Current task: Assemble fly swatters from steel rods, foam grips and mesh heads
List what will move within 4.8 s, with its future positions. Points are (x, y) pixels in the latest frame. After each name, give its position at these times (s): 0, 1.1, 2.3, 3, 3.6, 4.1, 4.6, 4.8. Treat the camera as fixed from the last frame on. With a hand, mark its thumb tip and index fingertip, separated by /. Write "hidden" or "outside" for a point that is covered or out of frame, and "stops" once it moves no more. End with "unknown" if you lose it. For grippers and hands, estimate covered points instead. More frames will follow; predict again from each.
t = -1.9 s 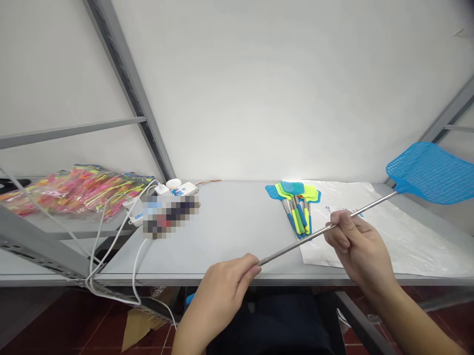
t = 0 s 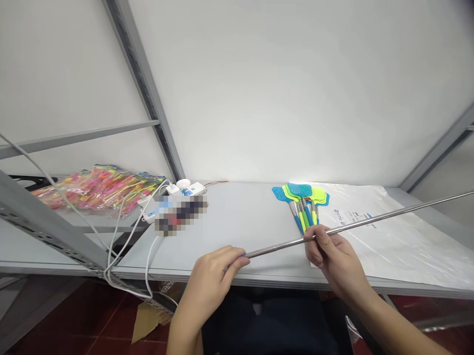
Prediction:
blue telescopic fly swatter: (363, 223) (351, 222) (304, 236) (324, 234) (254, 230) (321, 193) (310, 199) (310, 199)
left hand: (246, 258)/(249, 263) (206, 244)/(207, 253) (233, 239)/(231, 258) (284, 262)/(286, 275) (257, 227)/(267, 232) (307, 195)/(304, 204) (301, 203)/(301, 198) (298, 200)/(295, 193)
right hand: (318, 228)/(306, 239) (371, 206)/(352, 219) (327, 221)/(309, 220) (318, 228)/(301, 228) (281, 268)/(276, 265) (328, 207)/(323, 203) (318, 198)/(318, 199) (314, 200)/(313, 200)

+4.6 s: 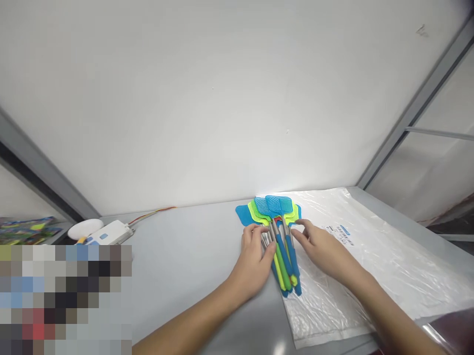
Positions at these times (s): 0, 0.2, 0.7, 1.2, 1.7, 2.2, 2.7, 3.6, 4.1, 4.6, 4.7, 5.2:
blue telescopic fly swatter: (284, 233) (284, 231) (254, 227) (254, 219) (206, 236) (191, 252) (202, 246) (198, 232) stops
bunch of blue and green fly swatters: (277, 238) (276, 237) (255, 237) (254, 235) (206, 256) (188, 272) (200, 259) (192, 242) stops
white plastic mailer bag: (354, 256) (354, 256) (354, 256) (354, 256) (354, 256) (354, 256) (354, 256) (354, 256) (354, 256) (354, 256) (340, 245) (342, 241)
left hand: (273, 242)/(273, 232) (270, 236)/(264, 223) (274, 240)/(263, 211) (265, 256)/(275, 241) (189, 293)/(222, 280) (174, 305)/(187, 269) (202, 278)/(200, 246) (211, 267)/(213, 232) (218, 281)/(222, 256) (212, 270)/(213, 246) (209, 266)/(209, 241) (205, 251)/(197, 222)
right hand: (293, 230)/(292, 224) (288, 231)/(287, 226) (280, 244)/(269, 230) (282, 265)/(273, 242) (299, 265)/(284, 241) (287, 261)/(279, 241) (287, 259)/(280, 240) (290, 261)/(281, 240) (297, 255)/(287, 238) (314, 246)/(302, 234) (303, 246)/(291, 236) (287, 240)/(283, 223)

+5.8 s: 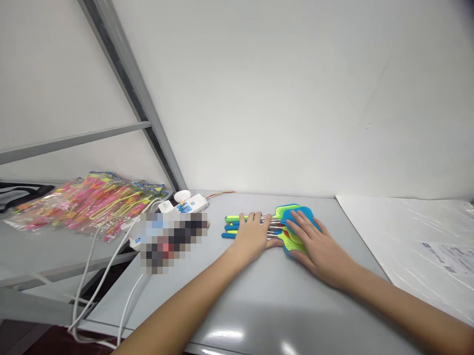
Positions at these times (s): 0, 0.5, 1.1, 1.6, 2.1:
blue telescopic fly swatter: (276, 221) (281, 212) (288, 205) (305, 245) (301, 257)
bunch of blue and green fly swatters: (273, 228) (278, 219) stops
left hand: (280, 238)/(267, 215) (285, 224)/(275, 206) (277, 209)/(276, 210) (305, 247)/(314, 264) (301, 250)/(309, 275)
right hand: (294, 250)/(287, 224) (293, 235)/(293, 216) (301, 231)/(301, 208) (317, 236)/(302, 230) (321, 248)/(306, 240)

